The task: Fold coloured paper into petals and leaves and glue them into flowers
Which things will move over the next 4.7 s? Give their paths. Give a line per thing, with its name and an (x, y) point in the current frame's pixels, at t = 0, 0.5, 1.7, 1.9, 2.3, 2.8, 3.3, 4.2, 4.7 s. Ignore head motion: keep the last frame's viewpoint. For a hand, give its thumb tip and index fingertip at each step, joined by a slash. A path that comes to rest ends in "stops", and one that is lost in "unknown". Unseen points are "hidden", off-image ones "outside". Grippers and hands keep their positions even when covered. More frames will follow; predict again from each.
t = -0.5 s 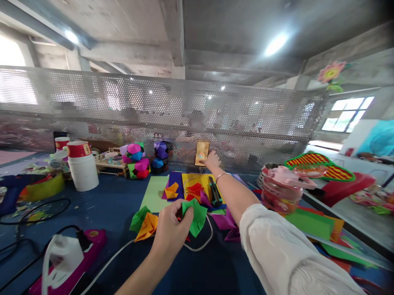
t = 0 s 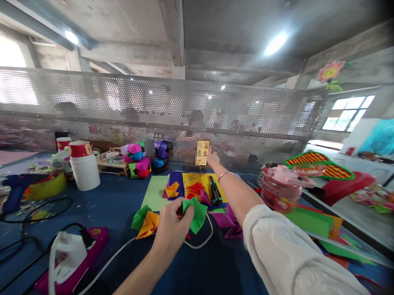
green folded paper piece: (196, 215) (196, 215) (218, 248) (220, 257) (221, 269) (212, 259) (208, 249) (207, 248) (206, 244)
left hand: (194, 206)/(190, 215) (194, 208)/(195, 214) (223, 246)/(219, 242) (226, 253)/(223, 247) (228, 262)/(226, 259) (214, 251)/(220, 252) (210, 247)/(207, 252) (208, 243)/(207, 246) (208, 242)/(214, 234)

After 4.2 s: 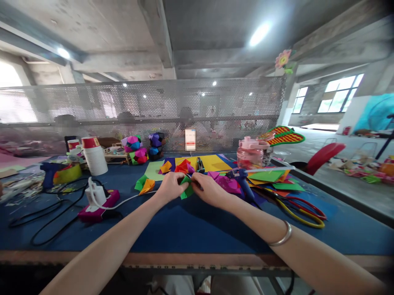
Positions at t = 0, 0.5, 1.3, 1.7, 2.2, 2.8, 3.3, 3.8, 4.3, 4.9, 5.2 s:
green folded paper piece: (187, 188) (187, 187) (188, 189) (189, 189) (187, 183) (193, 180) (190, 183) (189, 175) (187, 172) (192, 180) (196, 175)
left hand: (187, 184)/(187, 187) (188, 185)/(193, 182) (185, 184)/(192, 182) (184, 184)/(189, 182) (183, 178)/(185, 177) (189, 178)/(189, 174) (186, 180)/(185, 183) (182, 173)/(179, 178) (185, 173)/(180, 177) (189, 181)/(186, 183) (190, 173)/(187, 177)
right hand: (193, 183)/(193, 187) (194, 183)/(193, 184) (194, 182)/(193, 184) (194, 183)/(191, 183) (191, 179)/(193, 184) (196, 179)/(194, 179) (195, 180)/(193, 180) (201, 168)/(196, 173) (201, 166)/(199, 175) (192, 182)/(189, 180) (196, 179)/(192, 176)

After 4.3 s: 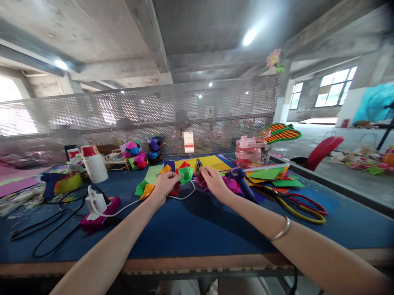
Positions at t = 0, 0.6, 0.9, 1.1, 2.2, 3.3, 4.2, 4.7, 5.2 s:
green folded paper piece: (185, 175) (191, 182) (195, 177) (194, 178) (192, 177) (153, 161) (146, 186) stops
left hand: (184, 176)/(179, 180) (188, 184)/(185, 186) (188, 175)/(186, 180) (190, 180)/(185, 187) (188, 182)/(187, 189) (150, 165)/(144, 172) (180, 179)/(181, 181) (193, 180)/(191, 181) (188, 177)/(190, 180)
right hand: (199, 168)/(198, 177) (191, 185)/(188, 183) (195, 181)/(191, 178) (193, 181)/(190, 178) (193, 182)/(188, 179) (193, 173)/(191, 173) (191, 179)/(192, 173) (187, 177)/(189, 181) (188, 176)/(189, 183)

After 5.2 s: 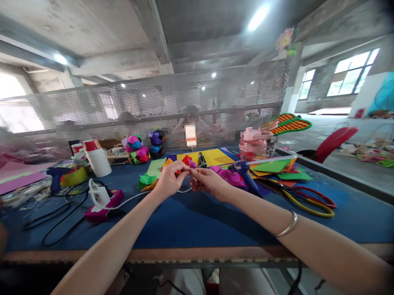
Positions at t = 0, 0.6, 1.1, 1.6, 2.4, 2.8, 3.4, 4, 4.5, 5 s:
red folded paper petal: (175, 185) (175, 185) (175, 185) (175, 185) (199, 171) (202, 169) (206, 165) (202, 169) (200, 174) (196, 173)
red folded paper petal: (184, 166) (184, 166) (184, 166) (184, 166) (184, 168) (184, 168) (180, 164) (195, 169) (191, 172) (189, 171)
left hand: (190, 171)/(191, 174) (182, 168)/(181, 175) (184, 167)/(176, 178) (172, 175)/(175, 176) (193, 164)/(192, 162) (183, 169)/(181, 164) (184, 167)/(182, 165) (199, 173)/(203, 166) (196, 171)/(198, 169) (196, 172)/(195, 170)
right hand: (189, 170)/(191, 177) (184, 211)/(175, 219) unknown

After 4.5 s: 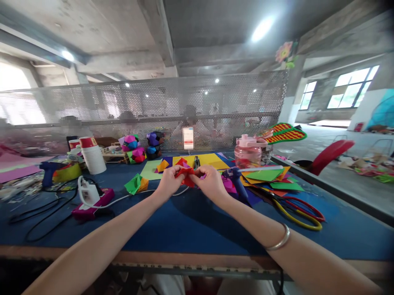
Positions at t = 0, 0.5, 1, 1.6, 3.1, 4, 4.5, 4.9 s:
left hand: (188, 174)/(190, 173) (187, 176)/(187, 174) (192, 178)/(191, 174) (189, 174)/(187, 176) (185, 182)/(186, 181) (185, 183)/(189, 182) (190, 177)/(190, 174) (190, 178)/(190, 176)

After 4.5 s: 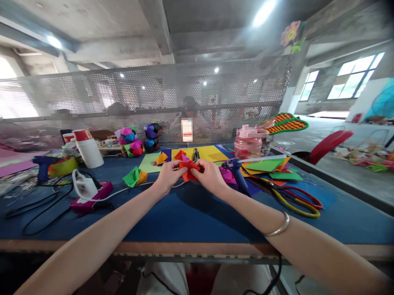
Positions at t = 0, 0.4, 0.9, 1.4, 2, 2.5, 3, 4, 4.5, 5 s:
red folded paper petal: (190, 171) (188, 172) (187, 172) (185, 173) stops
red folded paper petal: (185, 169) (184, 170) (183, 171) (179, 171) (180, 173) (181, 174) (181, 174) (182, 174) stops
left hand: (190, 169)/(190, 166) (189, 170)/(190, 168) (189, 165)/(187, 168) (185, 165)/(185, 170) (182, 169)/(181, 175) (183, 173)/(183, 177) unknown
right hand: (193, 169)/(194, 172) (192, 166)/(190, 165) (191, 165)/(189, 165) (189, 166)/(188, 170) (188, 173)/(188, 175) (192, 174)/(191, 176) (193, 173)/(192, 175) (190, 167)/(187, 167) (190, 167)/(188, 165) (191, 169)/(189, 172)

